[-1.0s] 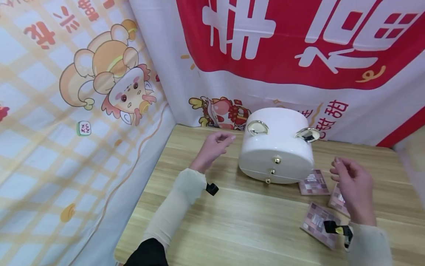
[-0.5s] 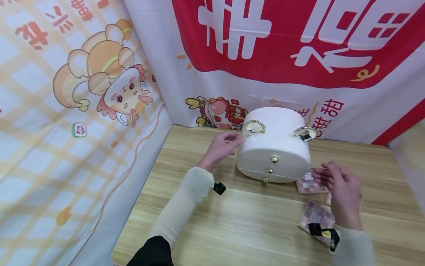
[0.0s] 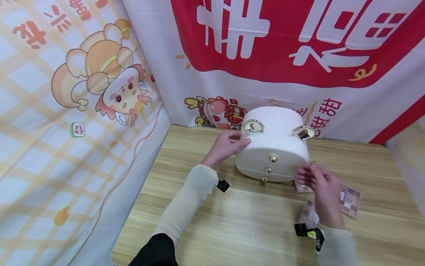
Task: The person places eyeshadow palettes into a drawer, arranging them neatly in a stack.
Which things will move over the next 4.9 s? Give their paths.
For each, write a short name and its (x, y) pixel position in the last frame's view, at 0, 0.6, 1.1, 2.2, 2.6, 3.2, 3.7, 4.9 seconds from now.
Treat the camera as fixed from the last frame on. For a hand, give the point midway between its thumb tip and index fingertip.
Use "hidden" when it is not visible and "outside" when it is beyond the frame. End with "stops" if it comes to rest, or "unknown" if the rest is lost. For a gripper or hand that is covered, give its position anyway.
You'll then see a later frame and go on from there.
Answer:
white drawer with gold knob: (272, 156) (272, 156) (271, 157) (271, 158) (272, 161) (273, 165) (272, 169) (274, 172)
right hand: (302, 164) (281, 163) (271, 160) (269, 164) (269, 171) (269, 179) (268, 189) (270, 194)

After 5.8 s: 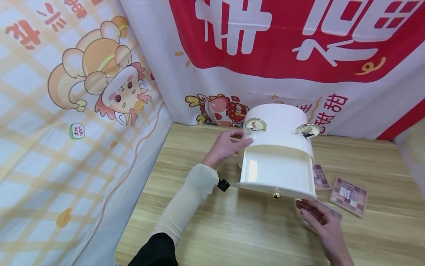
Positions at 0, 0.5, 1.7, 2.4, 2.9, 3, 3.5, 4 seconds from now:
pink eyeshadow palette: (322, 221) (322, 221) (320, 221) (322, 222) (326, 215) (327, 214) (337, 206) (347, 206)
right hand: (298, 205) (309, 205) (317, 221) (324, 226) (329, 222) (331, 221) (341, 212) (355, 213)

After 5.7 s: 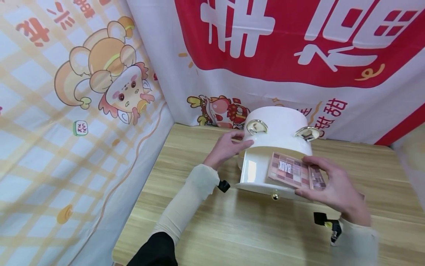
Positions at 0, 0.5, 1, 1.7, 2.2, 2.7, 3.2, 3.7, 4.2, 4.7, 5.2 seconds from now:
pink eyeshadow palette: (290, 171) (279, 169) (275, 168) (274, 166) (275, 166) (273, 171) stops
right hand: (295, 174) (285, 169) (281, 167) (281, 167) (281, 166) (282, 166) (295, 169) (313, 174) (325, 179) (336, 184) (343, 192)

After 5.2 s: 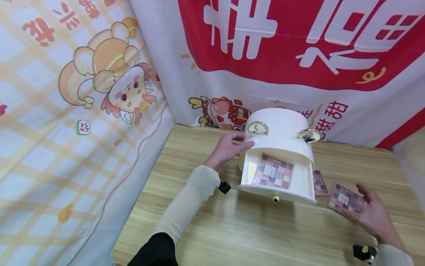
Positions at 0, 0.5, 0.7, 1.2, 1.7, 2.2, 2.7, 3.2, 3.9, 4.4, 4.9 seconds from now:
pink eyeshadow palette: (347, 202) (347, 202) (347, 202) (348, 202) (349, 202) (349, 203) (352, 199) (354, 195) (355, 187) (340, 187) (318, 182)
right hand: (344, 194) (347, 199) (346, 201) (342, 204) (348, 205) (351, 204) (356, 200) (358, 197) (356, 192) (341, 188) (320, 184)

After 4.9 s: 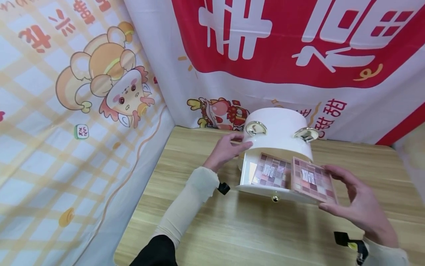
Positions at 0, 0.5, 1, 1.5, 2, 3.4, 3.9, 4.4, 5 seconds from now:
pink eyeshadow palette: (313, 181) (297, 174) (281, 170) (276, 168) (273, 170) stops
right hand: (318, 183) (302, 175) (288, 170) (283, 168) (285, 167) (325, 170) (324, 177) (319, 187) (311, 191)

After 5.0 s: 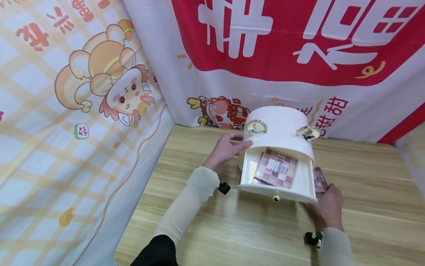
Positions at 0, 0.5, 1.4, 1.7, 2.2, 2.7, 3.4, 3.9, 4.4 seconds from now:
pink eyeshadow palette: (319, 180) (319, 179) (333, 174) (340, 168) (343, 163) (327, 164) (297, 171) (287, 170) (282, 168)
right hand: (312, 190) (312, 192) (333, 184) (342, 179) (346, 176) (335, 179) (309, 182) (299, 175) (295, 170)

